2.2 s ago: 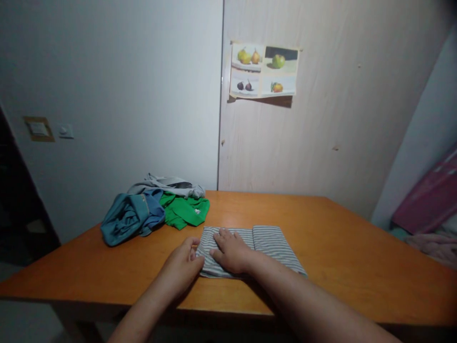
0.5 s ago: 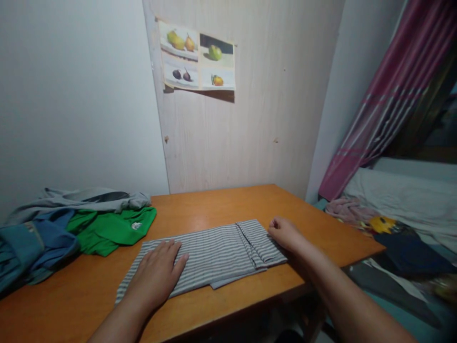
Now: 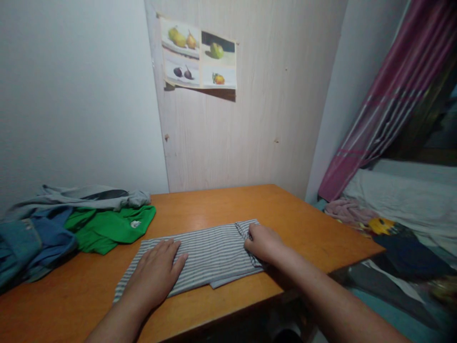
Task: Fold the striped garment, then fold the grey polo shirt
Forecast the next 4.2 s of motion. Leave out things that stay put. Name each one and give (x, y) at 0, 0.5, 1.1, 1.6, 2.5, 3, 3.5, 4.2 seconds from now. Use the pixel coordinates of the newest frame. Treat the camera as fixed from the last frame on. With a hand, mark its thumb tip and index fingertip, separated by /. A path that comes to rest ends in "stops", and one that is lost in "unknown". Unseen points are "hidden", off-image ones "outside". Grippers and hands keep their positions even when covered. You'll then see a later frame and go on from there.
grey and white striped garment: (206, 256) (210, 255) (202, 258) (203, 258) (201, 258) (198, 258) (200, 258) (220, 253)
left hand: (183, 257)/(178, 245) (183, 257)/(178, 245) (183, 257)/(179, 245) (184, 258)/(180, 245) (162, 246)/(162, 240) (149, 254)/(136, 269) (150, 260)/(142, 265) (200, 239)/(201, 233)
right hand: (248, 241)/(251, 238) (268, 216)/(269, 219) (233, 239)/(236, 244) (224, 234)/(221, 227) (215, 243)/(219, 229) (253, 212)/(244, 213) (251, 213)/(240, 216) (249, 213)/(240, 216)

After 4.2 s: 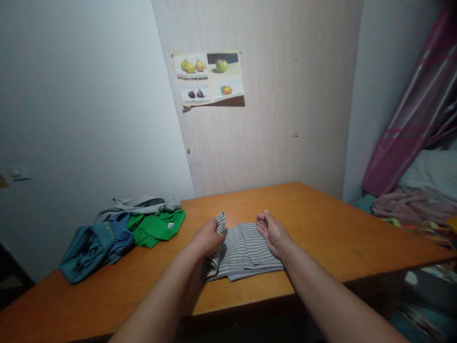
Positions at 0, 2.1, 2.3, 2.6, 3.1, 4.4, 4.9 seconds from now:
grey and white striped garment: (239, 251) (246, 247) (248, 249) (247, 242) (250, 243) (223, 253) (214, 257)
left hand: (221, 237)/(221, 232) (242, 253)/(236, 261) (242, 245)/(244, 236) (252, 266)/(252, 249) (252, 265)/(251, 249) (242, 311)/(246, 281) (207, 281)/(214, 289)

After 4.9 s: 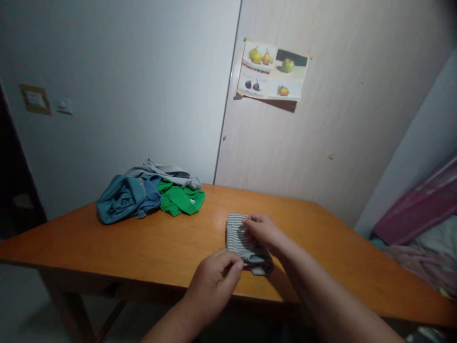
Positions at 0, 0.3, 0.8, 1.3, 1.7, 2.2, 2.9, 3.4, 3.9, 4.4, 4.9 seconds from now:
grey and white striped garment: (244, 244) (247, 243) (252, 246) (261, 251) (254, 239) (248, 247) (251, 235) (253, 239) (264, 243) (255, 251) (255, 250)
left hand: (241, 263)/(244, 272) (221, 236)/(232, 226) (236, 247)/(241, 245) (255, 266)/(258, 268) (224, 243)/(226, 244) (228, 236)/(229, 228) (230, 229)/(232, 232) (227, 225)/(231, 227) (251, 231)/(251, 224) (249, 246)/(244, 227) (249, 246)/(247, 227)
right hand: (243, 223)/(245, 228) (265, 236)/(263, 237) (275, 256)/(262, 245) (287, 241)/(279, 235) (245, 271)/(242, 247) (259, 232)/(255, 239) (255, 259)/(240, 241) (250, 266)/(236, 247) (244, 277)/(234, 255) (302, 263)/(293, 263) (296, 273)/(288, 269)

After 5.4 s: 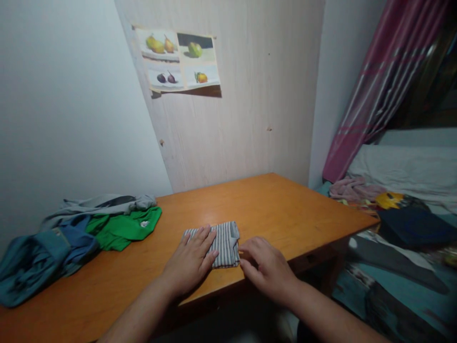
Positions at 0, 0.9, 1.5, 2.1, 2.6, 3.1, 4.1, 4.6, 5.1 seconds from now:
grey and white striped garment: (220, 245) (218, 240) (205, 244) (226, 307) outside outside outside outside outside
left hand: (217, 255)/(217, 234) (222, 267)/(221, 233) (199, 221)/(209, 211) (213, 282)/(225, 255) (214, 322)/(229, 284) (221, 340)/(234, 298) outside/(250, 312) outside/(248, 320) (234, 340)/(241, 334)
right hand: (246, 262)/(240, 257) (232, 248)/(229, 249) (237, 226)/(234, 206) (239, 266)/(225, 253) (248, 309)/(240, 288) (244, 332)/(236, 286) (252, 342)/(240, 335) (253, 341)/outside outside/(233, 335)

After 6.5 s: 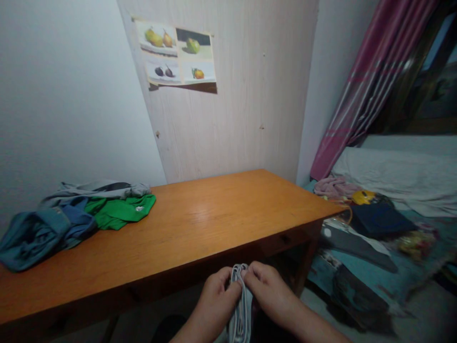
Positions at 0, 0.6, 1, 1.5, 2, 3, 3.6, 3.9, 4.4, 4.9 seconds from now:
grey and white striped garment: (241, 305) (240, 303) (239, 304) (254, 313) (259, 314) (261, 320) (266, 322) (263, 320) (264, 321) (265, 324)
left hand: (244, 280)/(247, 281) (244, 274)/(249, 280) (241, 276)/(248, 280) (252, 282)/(256, 289) (256, 281)/(259, 291) (258, 281)/(257, 294) (260, 299)/(261, 298) (257, 296)/(261, 297) (258, 298)/(261, 301) (261, 295)/(263, 301)
right hand: (241, 272)/(249, 285) (245, 268)/(250, 284) (246, 268)/(252, 285) (259, 279)/(265, 293) (265, 285)/(266, 290) (268, 291)/(269, 300) (267, 292)/(270, 298) (274, 302)/(270, 300) (270, 297)/(273, 300) (271, 293)/(269, 292)

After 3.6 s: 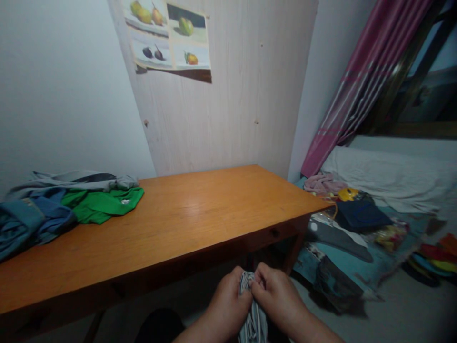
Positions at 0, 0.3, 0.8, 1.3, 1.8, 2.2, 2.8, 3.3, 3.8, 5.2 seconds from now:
grey and white striped garment: (253, 313) (251, 311) (251, 312) (253, 314) (255, 318) (256, 316) (246, 302) (243, 310) (225, 307) (214, 297)
left hand: (249, 291)/(250, 290) (245, 288)/(249, 289) (247, 290)/(250, 293) (249, 287)/(251, 293) (252, 289)/(253, 297) (255, 292)/(253, 286) (242, 289)/(245, 272) (231, 300)/(234, 278) (222, 291)/(224, 270) (200, 267)/(203, 273)
right hand: (255, 284)/(258, 289) (262, 293)/(258, 291) (259, 289)/(261, 291) (259, 285)/(258, 284) (263, 284)/(258, 280) (259, 274)/(255, 273) (248, 257)/(244, 258) (237, 268)/(237, 274) (230, 272)/(231, 272) (238, 305)/(227, 251)

